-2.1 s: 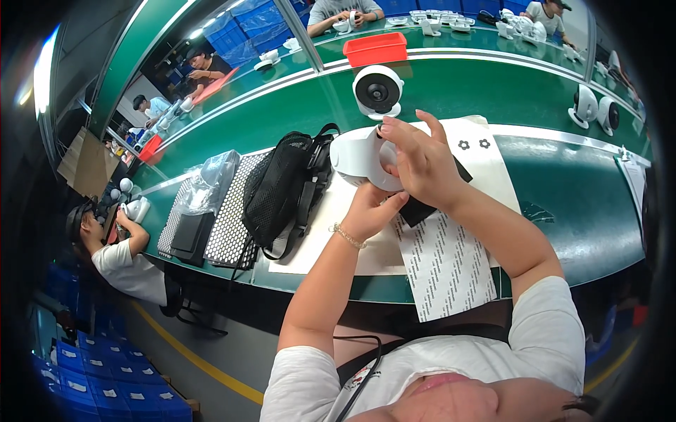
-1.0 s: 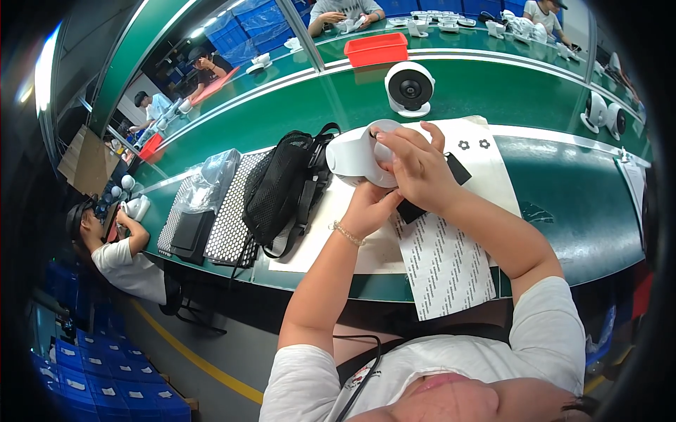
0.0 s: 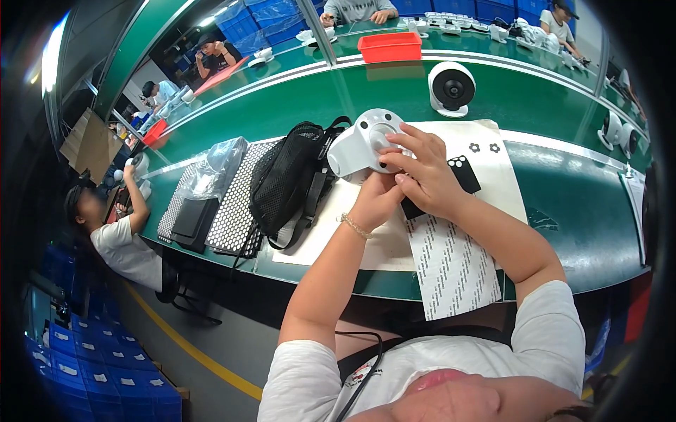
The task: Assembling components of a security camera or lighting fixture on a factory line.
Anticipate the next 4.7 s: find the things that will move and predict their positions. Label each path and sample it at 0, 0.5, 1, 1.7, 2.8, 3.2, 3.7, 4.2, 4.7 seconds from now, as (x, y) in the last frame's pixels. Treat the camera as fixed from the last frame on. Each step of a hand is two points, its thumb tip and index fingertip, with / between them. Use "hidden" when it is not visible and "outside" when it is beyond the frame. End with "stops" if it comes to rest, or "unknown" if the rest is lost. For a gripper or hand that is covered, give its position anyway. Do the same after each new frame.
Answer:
white round device with ring base: (363, 142) (362, 136) (455, 119) (410, 142) (408, 156) (411, 152) (400, 145) (370, 139) (364, 145)
left hand: (409, 179)/(408, 154) (406, 180)/(401, 149) (397, 185)/(395, 148) (387, 181)/(396, 156) (393, 171)/(384, 145) (395, 172)/(381, 146) (399, 177)/(383, 143) (401, 182)/(386, 145) (404, 183)/(392, 148)
right hand: (402, 176)/(388, 162) (396, 184)/(387, 153) (421, 198)/(418, 174) (416, 178)/(415, 172) (417, 180)/(418, 166) (415, 172)/(418, 164) (409, 145)/(409, 140) (397, 145)/(395, 143) (399, 146)/(398, 145)

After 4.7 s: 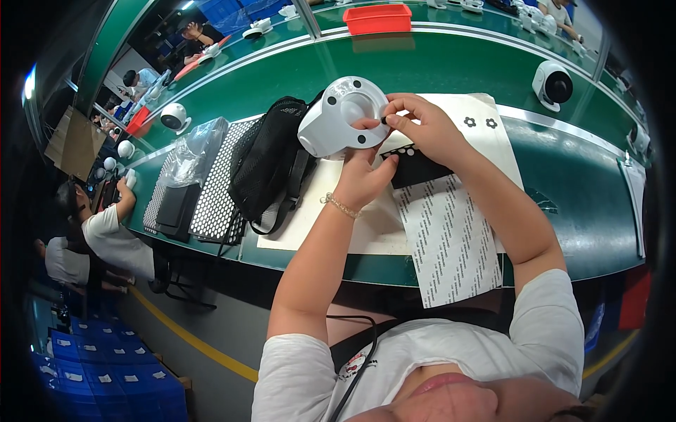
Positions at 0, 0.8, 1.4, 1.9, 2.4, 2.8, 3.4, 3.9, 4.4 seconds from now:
white round device with ring base: (342, 117) (341, 115) (459, 80) (527, 68) (546, 69) stops
black adhesive pad sheet with white backing: (443, 222) (443, 221) (447, 220) (458, 215) (450, 217) stops
left hand: (396, 159)/(383, 122) (390, 158)/(373, 117) (405, 166)/(409, 140) (406, 172)/(410, 152) (385, 155)/(391, 148) (360, 148)/(367, 149) (365, 145)/(368, 146) (362, 145)/(370, 148) (371, 147)/(375, 148)
right hand: (390, 119)/(389, 118) (396, 126)/(384, 116) (394, 108)/(387, 100) (487, 95)/(484, 91) (449, 108)/(443, 100) (439, 112)/(434, 106) stops

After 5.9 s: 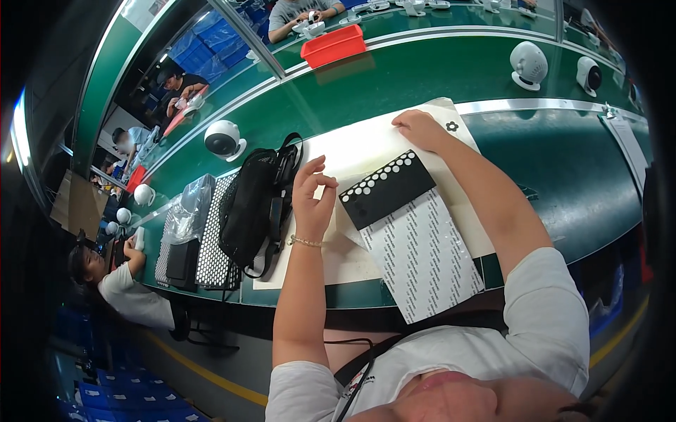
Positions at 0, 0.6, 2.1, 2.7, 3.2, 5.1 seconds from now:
left hand: (330, 185)/(336, 185) (330, 185)/(338, 185) (352, 193)/(343, 193) (362, 201)/(349, 198) stops

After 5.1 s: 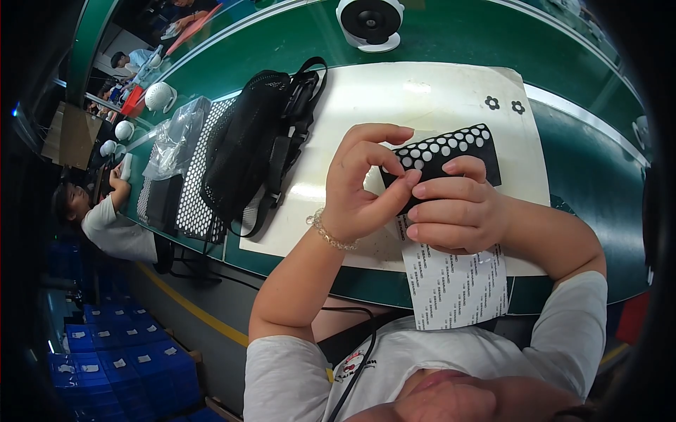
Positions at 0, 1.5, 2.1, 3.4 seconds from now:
left hand: (411, 177)/(399, 171) (409, 171)/(392, 166) (409, 169)/(395, 163) (405, 164)/(393, 158)

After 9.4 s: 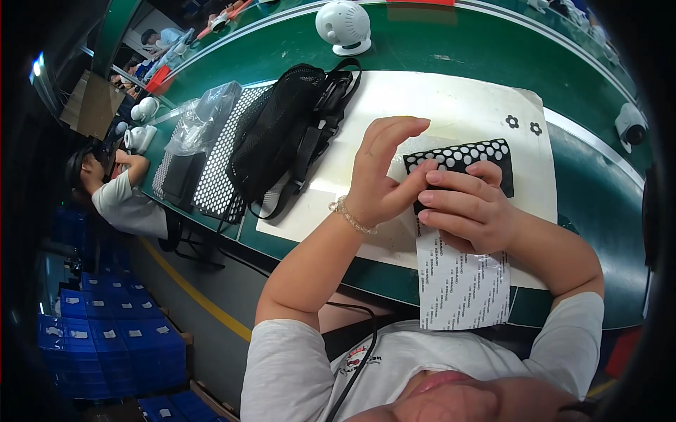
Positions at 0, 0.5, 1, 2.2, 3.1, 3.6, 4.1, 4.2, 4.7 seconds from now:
white round device with ring base: (342, 26) (342, 26) (342, 26) (342, 26) (342, 26) (342, 26) (342, 26) (494, 21) (498, 33)
black adhesive pad sheet with white backing: (462, 257) (462, 257) (462, 257) (462, 257) (454, 244) (467, 233) stops
left hand: (428, 163)/(425, 126) (429, 163)/(428, 125) (418, 165)/(425, 123) (417, 171)/(424, 129) (402, 154)/(407, 151) (423, 162)/(426, 164) (403, 149)/(409, 149) (403, 147)/(409, 148) (418, 146)/(421, 136)
right hand: (446, 220)/(427, 215) (445, 222)/(426, 216) (444, 220)/(425, 214) (441, 224)/(420, 217) (455, 181)/(441, 175) (502, 108)/(501, 92) (470, 74)/(478, 59) (467, 76)/(474, 59) (500, 38)/(498, 53)

